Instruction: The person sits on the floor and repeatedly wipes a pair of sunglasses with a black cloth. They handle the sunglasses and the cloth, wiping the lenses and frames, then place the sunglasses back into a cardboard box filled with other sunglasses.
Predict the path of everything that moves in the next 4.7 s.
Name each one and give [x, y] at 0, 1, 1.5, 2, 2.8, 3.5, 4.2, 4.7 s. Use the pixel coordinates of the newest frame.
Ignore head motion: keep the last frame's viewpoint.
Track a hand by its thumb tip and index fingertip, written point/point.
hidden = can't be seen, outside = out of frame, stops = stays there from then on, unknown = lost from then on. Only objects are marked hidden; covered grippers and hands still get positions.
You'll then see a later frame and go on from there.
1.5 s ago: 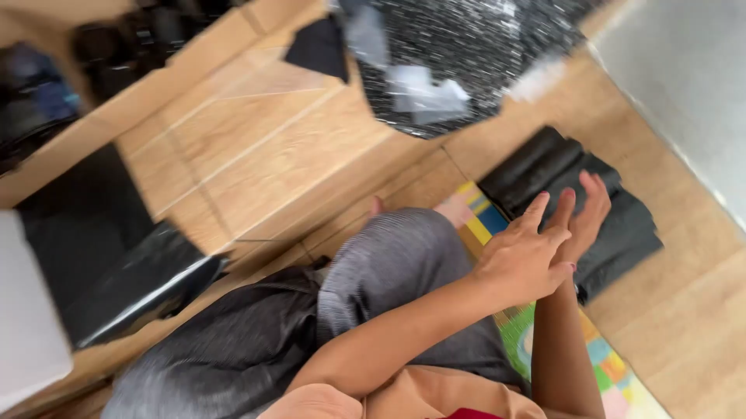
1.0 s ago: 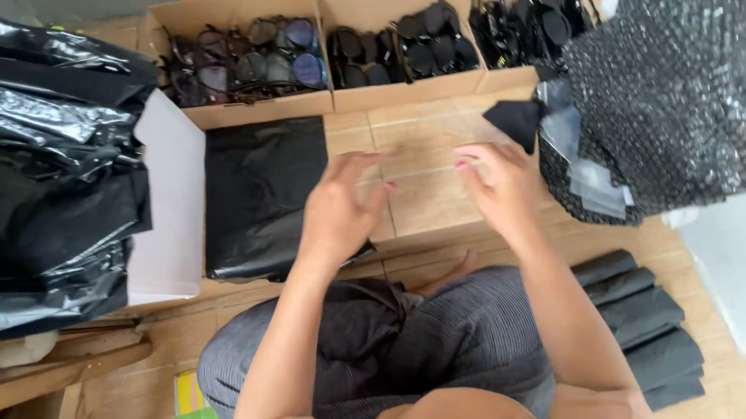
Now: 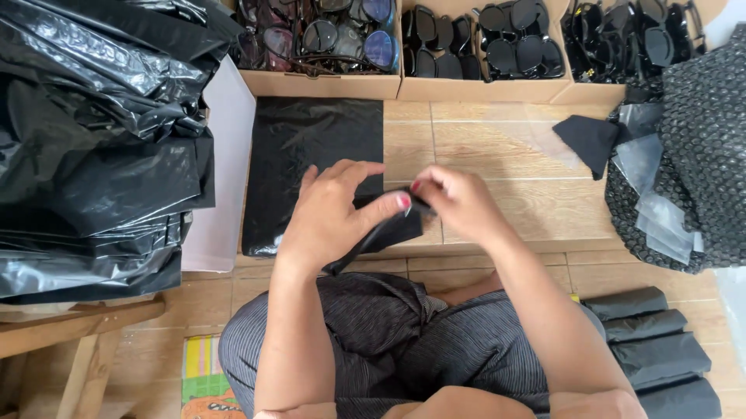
black plastic mailer bag: [379, 227] [359, 196] [336, 182] [313, 182] stops
black cleaning cloth: [587, 140] [587, 140] [587, 140] [580, 132] [508, 190] [485, 70] [529, 222] [563, 392]
black sunglasses with gold hinge emblems: [515, 55] [515, 55] [515, 55] [515, 55] [515, 55] [514, 50] [575, 173] [548, 329]
left hand: [408, 198]/[384, 169] [283, 121]/[252, 94] [365, 191]/[348, 158] [415, 184]/[412, 156] [481, 161]/[487, 153] [479, 22]/[478, 16] [488, 185]/[501, 169] [542, 319]/[558, 295]
right hand: [414, 187]/[410, 192] [422, 140]/[417, 130] [426, 123]/[425, 111] [573, 149]/[575, 142] [535, 146]/[524, 143] [481, 64]/[497, 38] [550, 187]/[554, 148] [559, 347]/[573, 334]

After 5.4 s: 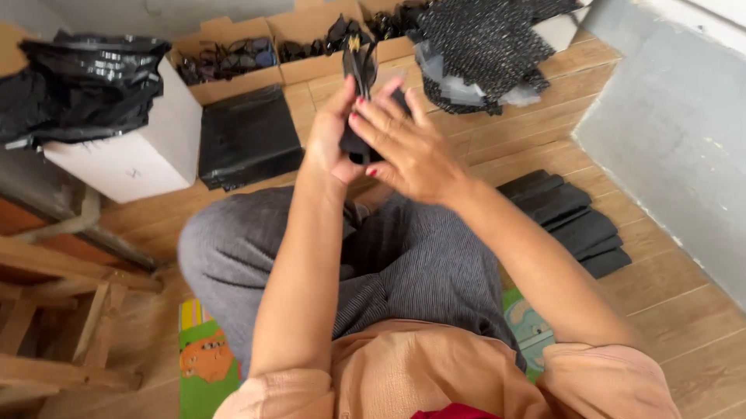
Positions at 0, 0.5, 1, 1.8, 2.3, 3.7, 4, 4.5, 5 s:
black cleaning cloth: [364, 137] [334, 78] [307, 77] [319, 48] [354, 7] [298, 69] [318, 35] [328, 62] [322, 41]
black sunglasses with gold hinge emblems: [360, 87] [332, 82] [317, 88] [320, 97] [329, 78] [314, 59] [314, 72] [314, 76] [318, 84]
left hand: [357, 78]/[397, 89] [305, 70]/[294, 86] [303, 72]/[306, 88] [310, 74]/[330, 92] [323, 63]/[332, 81] [289, 52]/[320, 61] [295, 42]/[328, 65] [305, 44]/[329, 71] [307, 56]/[332, 69]
right hand: [370, 163]/[352, 116] [349, 79]/[350, 77] [327, 58]/[340, 73] [318, 54]/[308, 49] [364, 9]/outside [313, 111]/[296, 83] [331, 63]/[322, 45] [341, 63]/[340, 63] [325, 64]/[322, 63]

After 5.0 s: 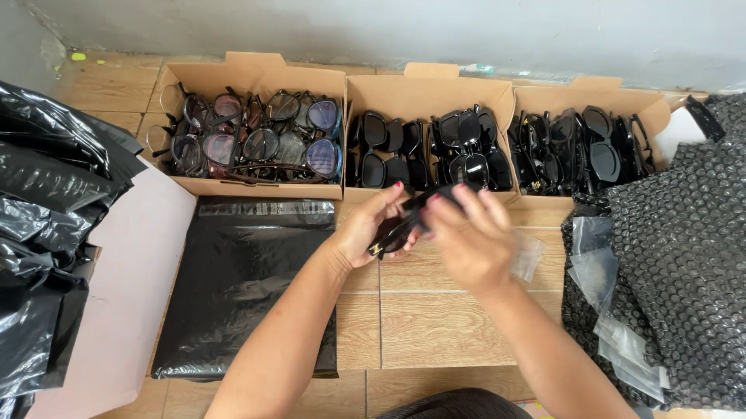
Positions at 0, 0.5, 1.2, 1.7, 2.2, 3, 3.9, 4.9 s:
black cleaning cloth: [441, 204] [373, 228] [470, 202] [390, 243] [399, 246] [435, 195] [478, 192] [432, 234]
black sunglasses with gold hinge emblems: [400, 227] [407, 191] [427, 202] [402, 190] [414, 201] [426, 238] [403, 208] [399, 212]
left hand: [400, 183]/[430, 206] [380, 182]/[406, 185] [372, 166]/[402, 165] [395, 182]/[409, 196] [407, 196]/[422, 196] [431, 225]/[436, 234] [411, 197]/[417, 205] [410, 199]/[414, 207]
right hand: [428, 230]/[422, 219] [389, 272]/[382, 227] [474, 204]/[486, 191] [406, 262]/[397, 236] [413, 301]/[393, 239] [449, 244]/[444, 182] [495, 190]/[485, 183] [431, 225]/[435, 222]

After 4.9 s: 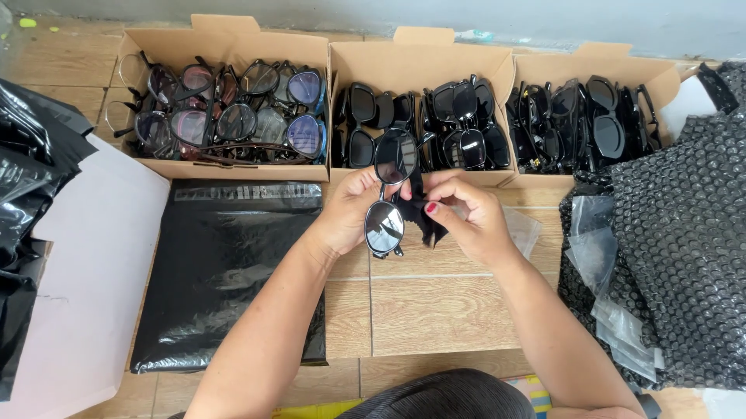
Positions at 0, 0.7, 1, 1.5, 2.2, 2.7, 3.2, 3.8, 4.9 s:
black cleaning cloth: [424, 216] [463, 213] [377, 245] [391, 228] [379, 243] [426, 190] [430, 202] [474, 176] [452, 186]
black sunglasses with gold hinge emblems: [389, 193] [407, 199] [428, 196] [415, 180] [409, 181] [412, 223] [415, 234] [484, 187] [478, 177]
left hand: [401, 179]/[404, 187] [410, 185]/[426, 192] [419, 188]/[432, 195] [402, 174]/[413, 171] [404, 174]/[411, 175] [419, 198]/[429, 192] [424, 214]/[430, 216] [406, 178]/[413, 183] [420, 203]/[421, 185]
right hand: [424, 206]/[427, 204] [477, 237]/[471, 240] [391, 288]/[376, 247] [399, 280]/[394, 240] [388, 283]/[385, 243] [443, 225]/[445, 174] [448, 190]/[437, 203] [469, 180]/[476, 191] [463, 194]/[462, 179]

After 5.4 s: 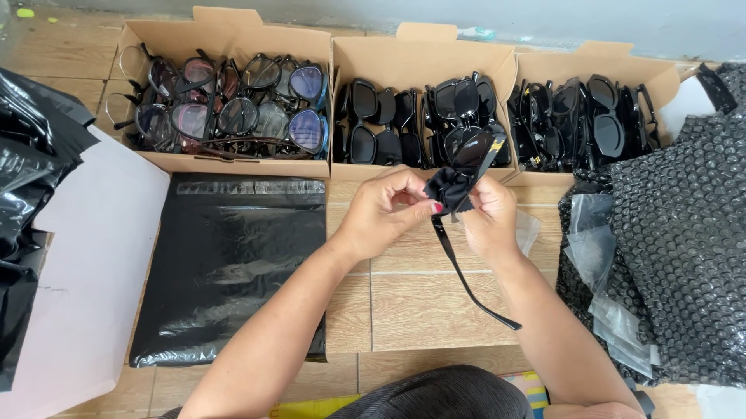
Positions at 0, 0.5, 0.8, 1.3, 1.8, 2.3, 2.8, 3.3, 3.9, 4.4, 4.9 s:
black cleaning cloth: [449, 189] [450, 193] [443, 190] [438, 194] [425, 185] [400, 163] [393, 156] [382, 150] [370, 151] [367, 152] [367, 144]
black sunglasses with gold hinge emblems: [464, 177] [465, 187] [456, 182] [458, 177] [450, 163] [444, 170] [429, 162] [400, 183] [393, 180] [388, 177] [383, 173]
left hand: [441, 208]/[431, 200] [434, 218]/[424, 211] [428, 209]/[421, 204] [433, 197]/[418, 202] [383, 167]/[406, 166] [388, 158]/[392, 143] [385, 155]/[386, 140] [381, 152]/[372, 132] [380, 146]/[376, 136] [358, 142]/[350, 138] [371, 141]/[371, 134]
right hand: [442, 193]/[449, 188] [442, 186]/[446, 192] [442, 190]/[444, 177] [469, 166]/[464, 159] [477, 162]/[483, 147] [491, 176]/[500, 162] [470, 196]/[477, 189] [425, 238]/[420, 226] [435, 223]/[423, 215] [434, 214]/[421, 210] [427, 214]/[417, 212]

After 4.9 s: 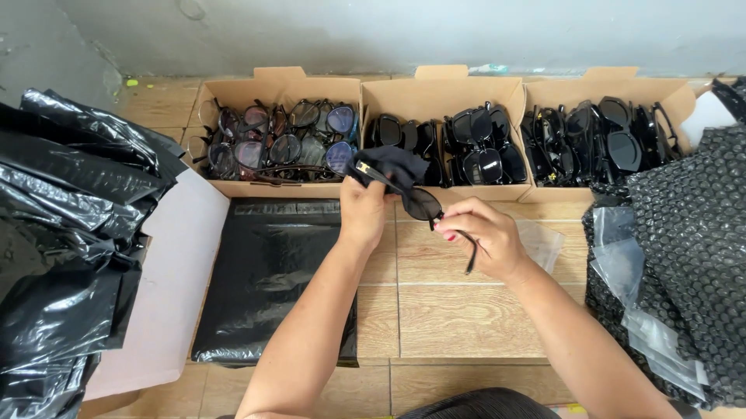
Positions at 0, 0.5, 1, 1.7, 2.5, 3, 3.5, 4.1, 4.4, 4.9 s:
black cleaning cloth: [390, 168] [402, 188] [429, 213] [425, 217] [439, 250] [445, 261] [449, 255] [444, 255] [441, 235] [451, 234]
black sunglasses with gold hinge emblems: [406, 192] [436, 192] [459, 197] [469, 205] [462, 215] [459, 220] [450, 225] [447, 232] [442, 252] [437, 257]
left hand: [394, 165]/[394, 158] [423, 193]/[422, 176] [434, 217]/[443, 194] [410, 184]/[451, 184] [461, 231]/[460, 234] [472, 246]/[464, 248] [464, 227]/[466, 237] [458, 227]/[460, 232] [437, 202]/[443, 193] [465, 238]/[459, 222]
right hand: [446, 227]/[438, 226] [500, 185]/[483, 182] [513, 179]/[503, 168] [498, 175]/[496, 172] [493, 196]/[491, 188] [497, 196]/[490, 189] [483, 208]/[475, 201] [479, 198]/[467, 198] [460, 202]/[451, 203] [471, 206]/[464, 208]

